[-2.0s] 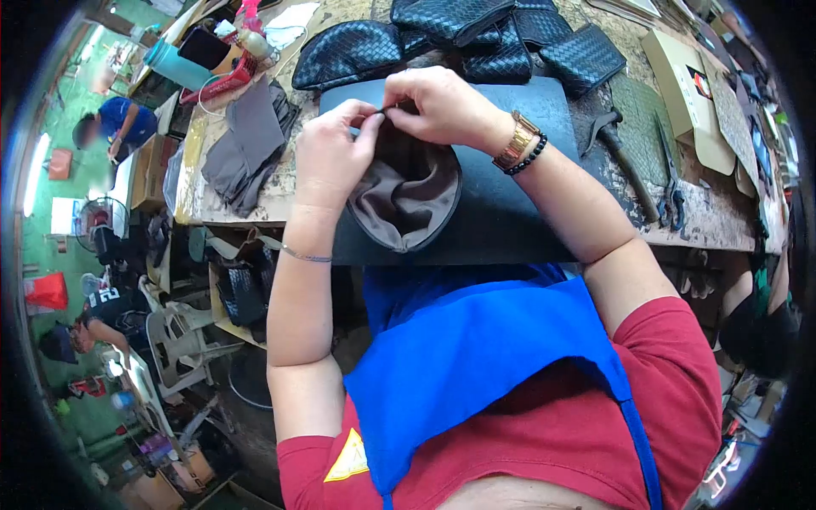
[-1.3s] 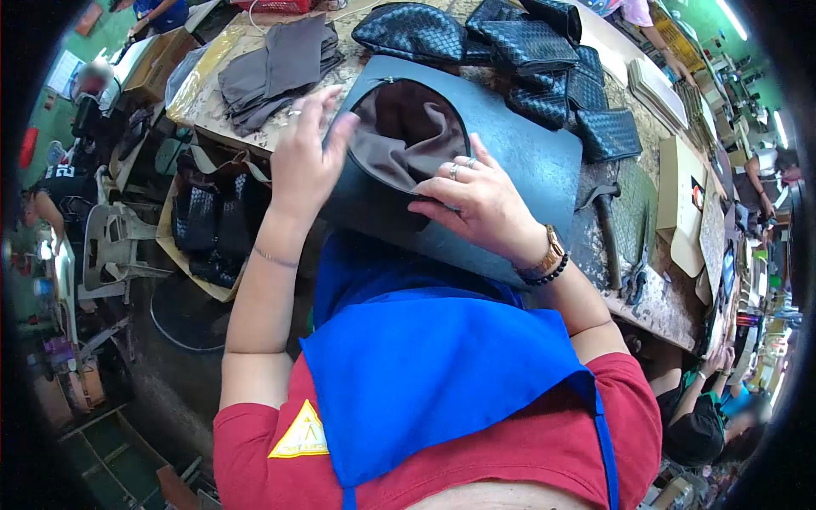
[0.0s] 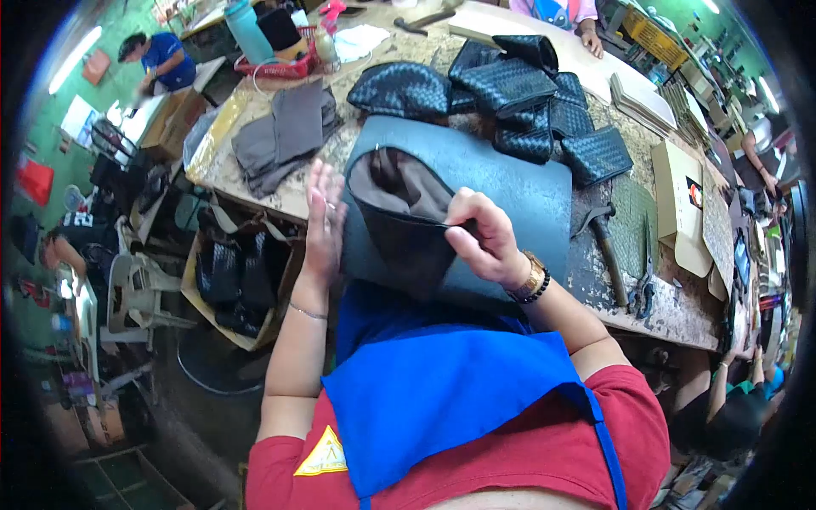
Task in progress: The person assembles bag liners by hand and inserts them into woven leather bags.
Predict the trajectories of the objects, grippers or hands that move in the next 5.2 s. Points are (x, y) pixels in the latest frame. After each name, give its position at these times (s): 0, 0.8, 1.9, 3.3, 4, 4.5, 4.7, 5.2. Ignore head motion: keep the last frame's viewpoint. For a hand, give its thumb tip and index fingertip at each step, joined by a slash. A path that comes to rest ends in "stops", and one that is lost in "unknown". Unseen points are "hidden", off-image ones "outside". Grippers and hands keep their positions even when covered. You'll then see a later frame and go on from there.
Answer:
black woven leather pouch: (405, 217) (453, 153) (437, 169) (288, 227) (219, 273) stops
black woven leather pouch: (399, 89) (399, 89) (399, 89) (399, 89) (406, 91) (419, 176) (442, 200) (439, 195)
left hand: (319, 187)/(336, 166) (419, 189)/(411, 152) (442, 220)/(456, 193) (225, 239)/(234, 233) (237, 265)/(225, 261) (369, 174)/(356, 142) (434, 193)/(436, 159) (445, 146)/(434, 120)
right hand: (445, 234)/(450, 231) (430, 202)/(438, 158) (467, 219)/(463, 220) (404, 227)/(397, 189) (438, 103)/(458, 93) (472, 207)/(468, 181) (502, 212)/(490, 189) (475, 168)/(462, 137)

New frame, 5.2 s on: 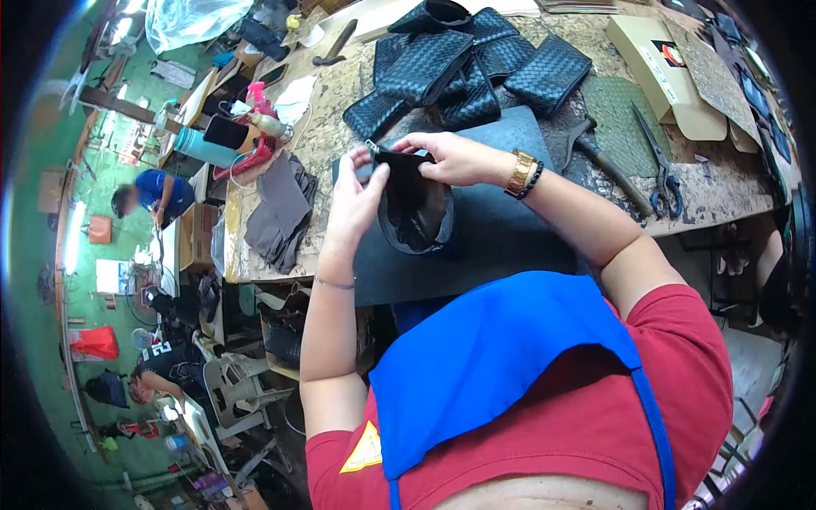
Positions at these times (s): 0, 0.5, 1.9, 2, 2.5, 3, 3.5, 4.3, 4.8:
black woven leather pouch: (413, 204) (418, 217) (426, 239) (426, 241) (428, 238) (420, 243) (410, 265) (419, 252) (385, 210)
left hand: (385, 167)/(368, 149) (378, 177)/(372, 152) (379, 215)/(381, 212) (381, 217)/(384, 214) (381, 225)/(380, 209) (388, 223)/(372, 209) (357, 234)/(334, 200) (377, 223)/(374, 203) (313, 199)/(326, 188)
right hand: (418, 172)/(395, 151) (406, 172)/(402, 164) (408, 210)/(398, 199) (402, 212)/(394, 203) (410, 219)/(404, 216) (413, 219)/(402, 218) (381, 222)/(367, 218) (389, 216)/(379, 210) (406, 204)/(391, 174)

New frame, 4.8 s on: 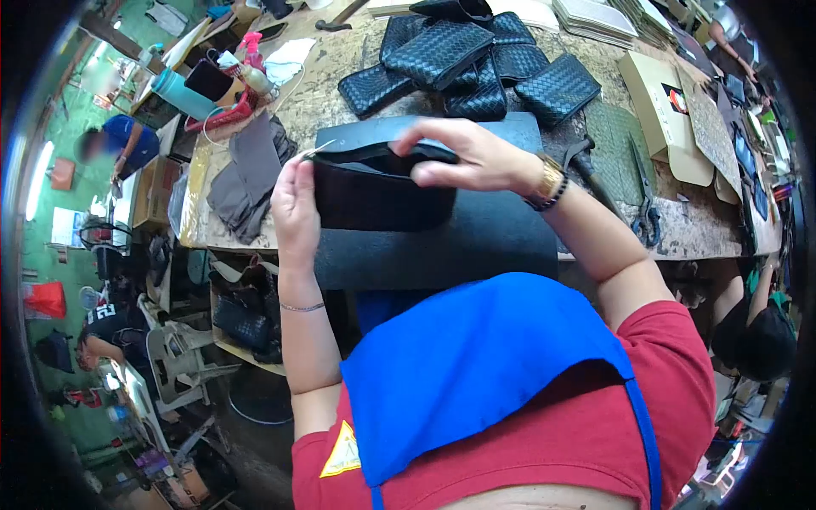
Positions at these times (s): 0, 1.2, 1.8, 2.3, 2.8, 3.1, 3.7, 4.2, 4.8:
black woven leather pouch: (383, 189) (390, 212) (390, 212) (390, 212) (390, 212) (390, 212) (390, 212) (387, 186) (368, 214)
dark brown fabric liner: hidden (253, 162) (281, 73) (388, 70) (384, 116) (400, 110) (485, 58) (452, 54) (369, 194)
left hand: (305, 162)/(319, 154) (259, 181)/(257, 178) (291, 184)/(261, 173) (270, 131)/(263, 112) (368, 99)/(365, 99) (380, 87)/(369, 100) (420, 86)/(391, 89) (328, 163)/(332, 137) (325, 186)/(296, 168)
right hand: (416, 185)/(401, 151) (295, 166)/(259, 139) (298, 30)/(296, 26) outside (396, 96)/(401, 61) (408, 125)/(411, 62) (534, 72)/(496, 68) (470, 45)/(455, 22) (404, 213)/(408, 207)

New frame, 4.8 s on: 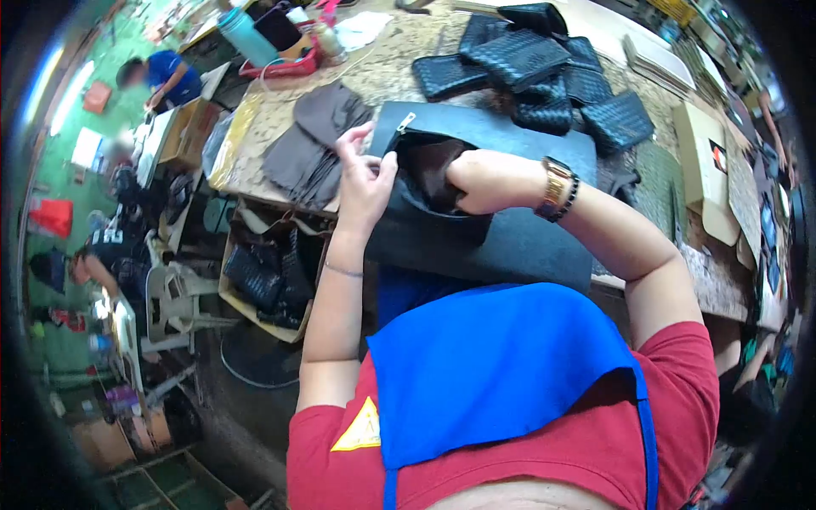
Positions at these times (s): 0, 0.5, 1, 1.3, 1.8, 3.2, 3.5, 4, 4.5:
black woven leather pouch: (431, 191) (448, 196) (444, 191) (441, 192) (436, 192) (449, 196) (455, 202) (477, 212) (475, 212)
dark brown fabric liner: (435, 172) (437, 171) (439, 179) (439, 181) (431, 181) (441, 188) (448, 194) (471, 202) (471, 202)
left hand: (393, 153)/(367, 128) (427, 175)/(426, 160) (416, 165)/(413, 158) (408, 168)/(405, 162) (400, 169)/(391, 169) (405, 166)/(395, 174) (415, 164)/(404, 171) (442, 168)/(430, 172) (443, 170)/(432, 172)
right hand: (466, 198)/(469, 194) (447, 194)/(440, 188) (453, 156)/(449, 126) (454, 167)/(451, 156) (445, 151)/(441, 147) (432, 158)/(442, 156) (440, 161)/(452, 158) (469, 168)/(482, 168) (470, 169)/(481, 166)

